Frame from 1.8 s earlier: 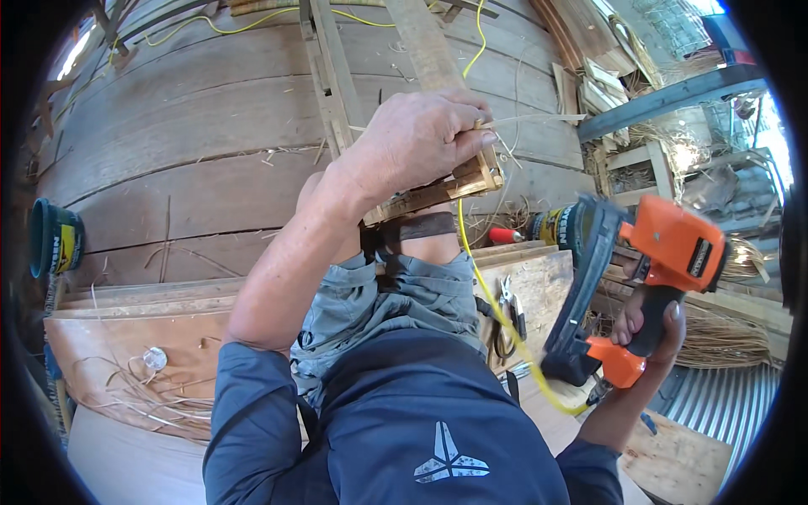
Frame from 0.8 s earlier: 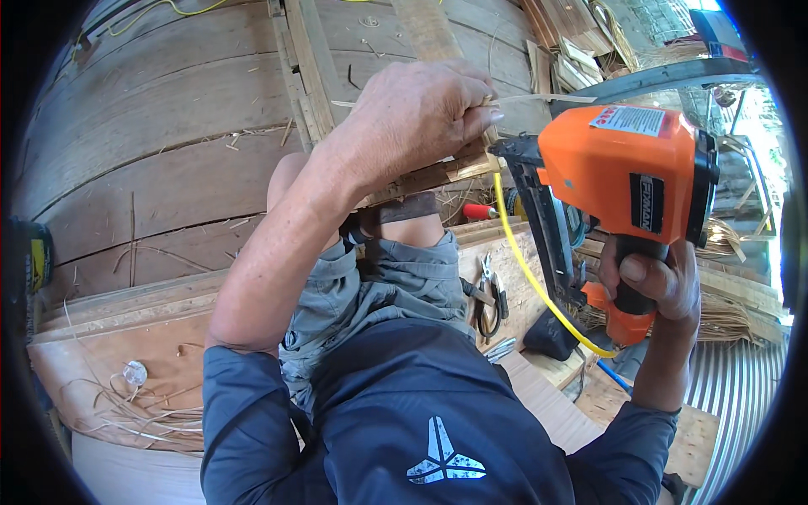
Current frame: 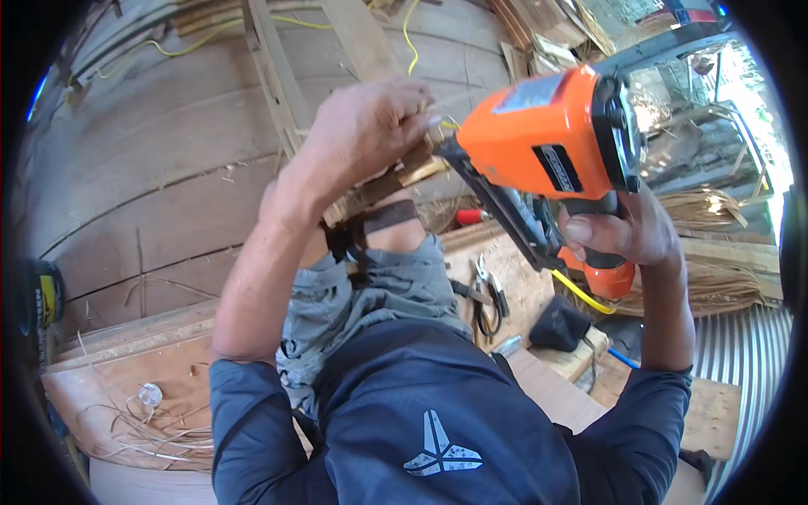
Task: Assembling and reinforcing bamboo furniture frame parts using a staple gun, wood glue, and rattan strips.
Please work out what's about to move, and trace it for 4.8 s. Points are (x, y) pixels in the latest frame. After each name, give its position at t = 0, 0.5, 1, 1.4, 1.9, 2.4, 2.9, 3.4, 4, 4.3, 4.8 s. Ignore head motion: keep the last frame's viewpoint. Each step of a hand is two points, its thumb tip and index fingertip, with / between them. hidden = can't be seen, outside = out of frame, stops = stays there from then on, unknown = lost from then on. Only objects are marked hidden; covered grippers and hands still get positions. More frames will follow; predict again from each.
orange pneumatic staple gun: (549, 164) (554, 246) (516, 276) (517, 284) stops
wooden furniture frame: (353, 63) (378, 69) (402, 99) (331, 85) (302, 90) (301, 92) (305, 97) (313, 98) (402, 107) (409, 108) (402, 86)
flat rattan strip: (452, 101) (401, 86) (285, 86) (220, 84) (311, 171) (301, 153) (294, 156) (280, 156) (243, 169) (248, 174) (187, 214)
dark metal hammer: (465, 293) (465, 293) (465, 293) (465, 293) (455, 285) (475, 199) (472, 173) (493, 197) (468, 254) (469, 297) (469, 297)
black-handled shears: (487, 295) (487, 295) (487, 295) (487, 295) (487, 295) (487, 295) (487, 295) (487, 295) (487, 295) (487, 282) (482, 280)
yellow air hose: (578, 290) (569, 142) (523, 192) (534, 190) stops
left hand: (431, 117)/(412, 116) (382, 122)/(384, 105) (311, 154)/(301, 116) (266, 136)/(276, 114) (366, 209)/(326, 183) (360, 191)/(338, 185) (361, 192)/(330, 186) (353, 194)/(322, 188) (306, 200)/(291, 197) (305, 203)/(290, 204) (266, 201)/(255, 186)
right hand: (573, 237)/(559, 190) (554, 258)/(556, 260) (505, 287)/(522, 280) (463, 290)/(469, 278) (449, 291)/(453, 290) (473, 223)/(466, 217) (466, 209)/(465, 194) (472, 202)/(495, 190) (450, 272)/(455, 277) (474, 308)/(477, 303) (478, 304)/(482, 291)

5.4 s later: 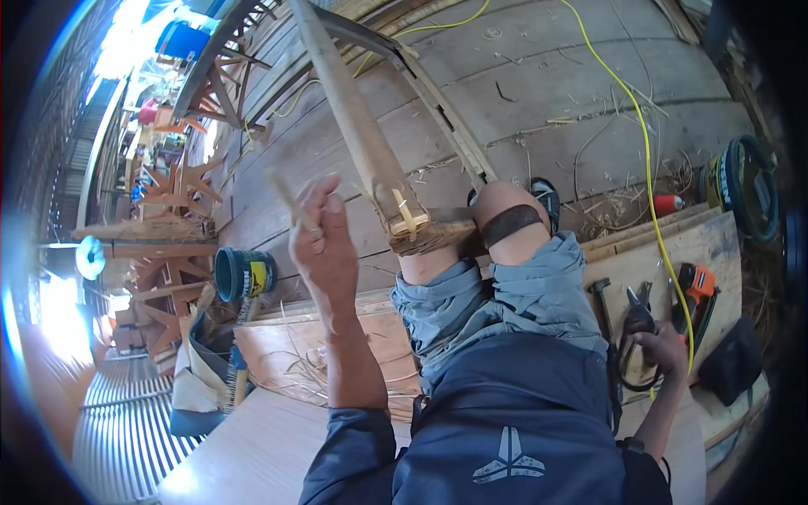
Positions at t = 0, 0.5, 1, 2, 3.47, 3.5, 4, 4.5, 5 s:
wooden furniture frame: (372, 139) (344, 142) (342, 135) (389, 135) stops
flat rattan strip: (290, 199) (317, 157) (334, 150) (315, 215) (320, 367) (321, 366) (318, 364) (386, 305) (392, 300)
black-handled shears: (639, 328) (636, 282) (461, 163) (629, 299) hidden hidden hidden hidden hidden
clear plastic glue cup: (326, 350) (326, 350) (326, 350) (326, 350) (327, 351) (329, 350) (332, 341) (404, 307) (411, 304)
left hand: (335, 198)/(333, 183) (350, 186)/(355, 167) (371, 196)/(371, 197) (342, 222)/(358, 225) (335, 346)/(333, 349) (337, 346)/(333, 350) (336, 336)/(327, 346) (417, 319)/(391, 300) (425, 320)/(400, 294)
right hand: (639, 337)/(635, 333) (612, 282)/(612, 260) (469, 178)/(459, 151) (621, 303)/(645, 289) (477, 281)/(475, 279) (477, 284)/(475, 283) (445, 295)/(443, 292) (415, 319)/(398, 307) (422, 313)/(407, 305)

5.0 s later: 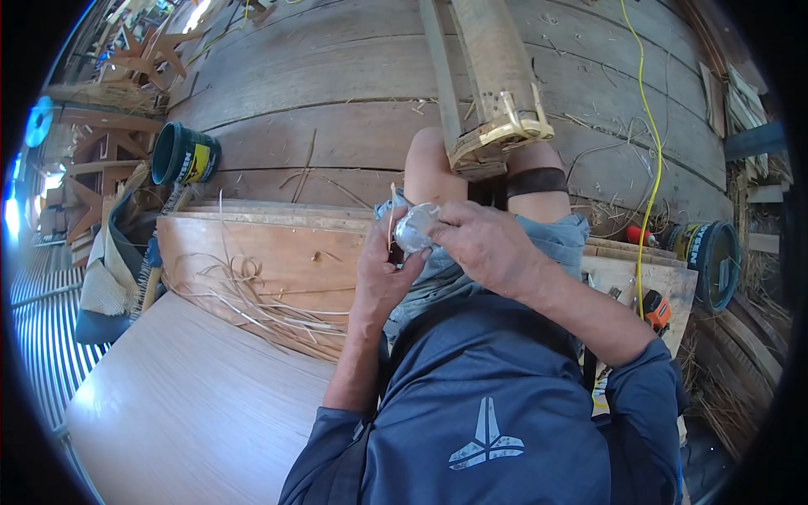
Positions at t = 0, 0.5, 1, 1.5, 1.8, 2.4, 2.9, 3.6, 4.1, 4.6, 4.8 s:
flat rattan strip: (391, 217) (406, 206) (417, 189) (393, 166) (371, 177) (351, 173) (349, 169) (352, 178) (363, 180) (411, 190) (419, 197)
clear plastic glue cup: (415, 229) (452, 218) (471, 201) (471, 185) (447, 192) (423, 189) (422, 187) (428, 190) (438, 194) (461, 202) (462, 204)
small glue applicator stick: (433, 222) (487, 204) (497, 221) (543, 128) (540, 126) (530, 131) (536, 125) (539, 173) (516, 161) (511, 213) (500, 203)
left hand: (424, 253)/(403, 212) (458, 247)/(436, 194) (482, 232)/(452, 175) (488, 219)/(453, 161) (466, 223)/(435, 171) (448, 215)/(415, 164) (444, 212)/(414, 163) (450, 221)/(415, 170) (456, 226)/(422, 174) (467, 235)/(439, 178) (465, 236)/(441, 180)
right hand: (446, 242)/(432, 227) (512, 213)/(505, 199) (534, 217)/(521, 213) (579, 143)/(568, 129) (579, 151)/(575, 131) (563, 149)/(557, 132) (572, 138)/(570, 121) (566, 181)/(570, 169) (549, 173)/(547, 166) (538, 219)/(541, 205) (514, 216)/(517, 207)

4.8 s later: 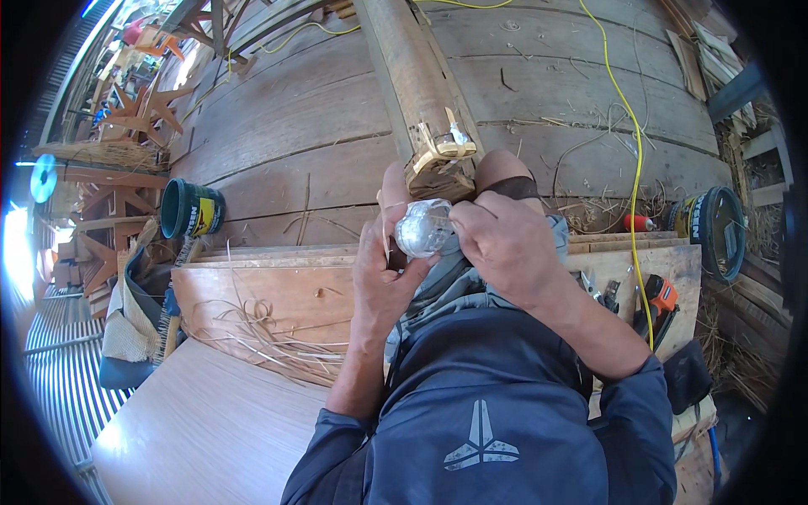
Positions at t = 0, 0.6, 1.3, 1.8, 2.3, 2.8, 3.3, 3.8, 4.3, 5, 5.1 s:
flat rattan strip: (384, 227) (403, 214) (367, 214) (351, 218) (376, 237) (363, 236) (318, 235) (316, 230) (312, 231) (314, 223) (317, 223)
clear plastic glue cup: (424, 227) (429, 223) (414, 223) (410, 223) (423, 231) (424, 230) (386, 234) (380, 227) (377, 227) (379, 221) (382, 220)
small glue applicator stick: (447, 221) (446, 239) (440, 149) (439, 162) (437, 220) (463, 224) (475, 165) (445, 171) (480, 155) (469, 145) (463, 146)
left hand: (433, 256)/(400, 209) (431, 251)/(402, 205) (422, 254)/(393, 204) (421, 254)/(390, 205) (432, 259)/(398, 210) (436, 257)/(400, 207) (401, 261)/(365, 221) (397, 254)/(365, 230) (392, 254)/(364, 228) (394, 248)/(366, 217) (394, 247)/(369, 216)
right hand: (464, 231)/(463, 222) (482, 231)/(479, 224) (485, 177)/(462, 157) (487, 189)/(472, 175) (460, 234)/(455, 220) (484, 220)/(477, 225) (498, 184)/(486, 174) (464, 189)/(450, 179) (500, 172)/(490, 161) (492, 155)/(480, 146) (491, 154)/(482, 144)

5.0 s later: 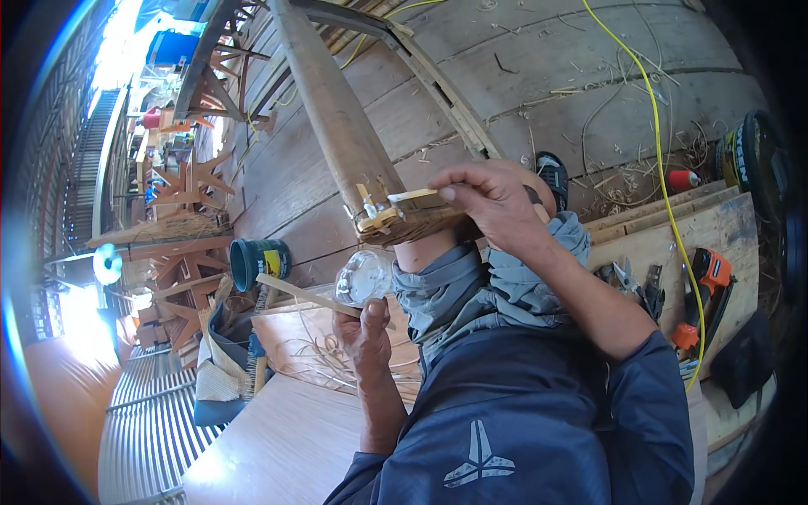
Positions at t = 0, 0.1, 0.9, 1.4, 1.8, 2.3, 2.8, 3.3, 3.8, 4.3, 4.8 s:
flat rattan strip: (308, 295) (311, 294) (318, 288) (319, 286) (320, 280) (330, 270) (327, 262) (326, 245) (325, 246) (347, 255) (324, 266)
clear plastic glue cup: (362, 279) (365, 278) (370, 273) (367, 272) (361, 268) (366, 265) (359, 259) (358, 245) (360, 247) (365, 261) (365, 256)
small glue applicator stick: (413, 194) (408, 198) (410, 187) (378, 189) (375, 200) (394, 183) (410, 179) (433, 167) (434, 164) (348, 261) (377, 213)
left hand: (373, 303)/(357, 274) (373, 301)/(359, 274) (377, 297)/(362, 265) (374, 295)/(360, 258) (368, 293)/(352, 253) (375, 288)/(355, 251) (372, 282)/(342, 245) (370, 271)/(343, 233) (371, 274)/(345, 236) (390, 288)/(342, 247) (379, 285)/(343, 243)
right hand: (438, 196)/(426, 191) (438, 194)/(427, 187) (445, 188)/(434, 179) (427, 177)/(397, 173) (421, 189)/(394, 186) (430, 172)/(398, 173) (433, 174)/(416, 169) (453, 158)/(446, 153) (467, 167)/(447, 158) (380, 269)/(352, 260) (407, 210)/(394, 202)

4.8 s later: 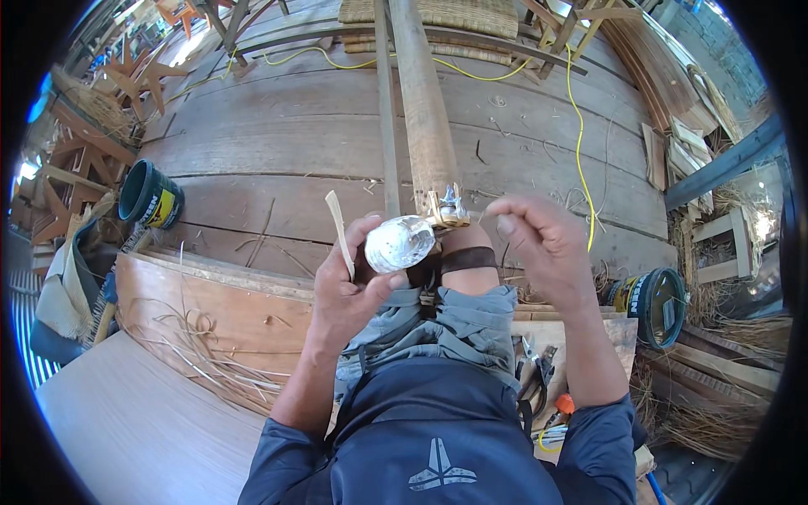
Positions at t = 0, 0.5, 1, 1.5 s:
flat rattan strip: (341, 234) (307, 232) (309, 245) (324, 273)
clear plastic glue cup: (399, 244) (375, 239) (371, 255) (353, 290)
small glue applicator stick: (467, 213) (472, 194) (458, 247) (385, 297)
left hand: (401, 277)/(376, 221) (379, 269)/(352, 216) (375, 281)/(356, 235) (355, 310)/(338, 275)
right hand: (501, 225)/(493, 214) (499, 210)/(494, 197) (479, 257)/(477, 251) (412, 298)/(409, 291)

